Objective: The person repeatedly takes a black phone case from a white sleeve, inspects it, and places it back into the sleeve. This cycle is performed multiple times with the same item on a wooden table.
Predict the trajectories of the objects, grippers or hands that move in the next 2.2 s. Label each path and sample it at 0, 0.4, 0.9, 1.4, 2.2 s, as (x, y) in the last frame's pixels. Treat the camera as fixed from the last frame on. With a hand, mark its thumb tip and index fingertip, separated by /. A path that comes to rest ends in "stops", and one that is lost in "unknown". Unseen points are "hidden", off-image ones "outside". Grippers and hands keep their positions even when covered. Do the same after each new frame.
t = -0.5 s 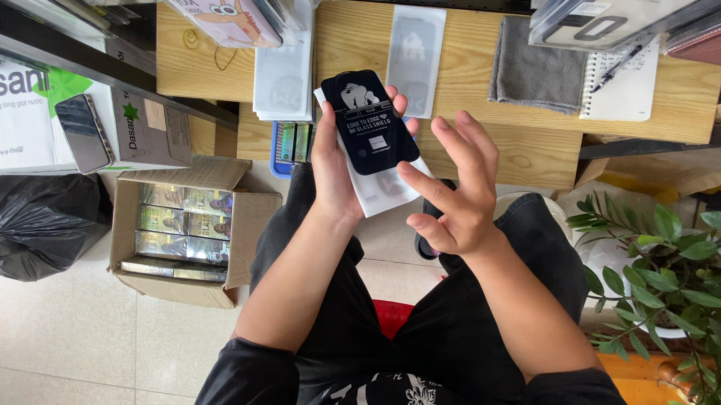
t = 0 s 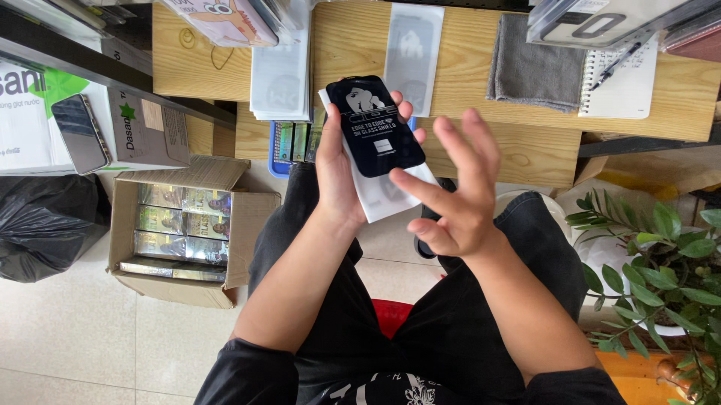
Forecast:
black glass screen protector: (375, 125) (374, 124) (391, 130) hidden hidden
white sleeve: (384, 192) (381, 192) (379, 182) (422, 194) (392, 175)
left hand: (336, 105)/(397, 95) (325, 96)/(389, 82) (364, 115)/(350, 62) (423, 166)/(448, 118) (394, 118)/(399, 90)
right hand: (410, 234)/(389, 179) (416, 231)/(403, 172) (432, 254)/(394, 198) (491, 219)/(432, 168) (466, 250)/(399, 212)

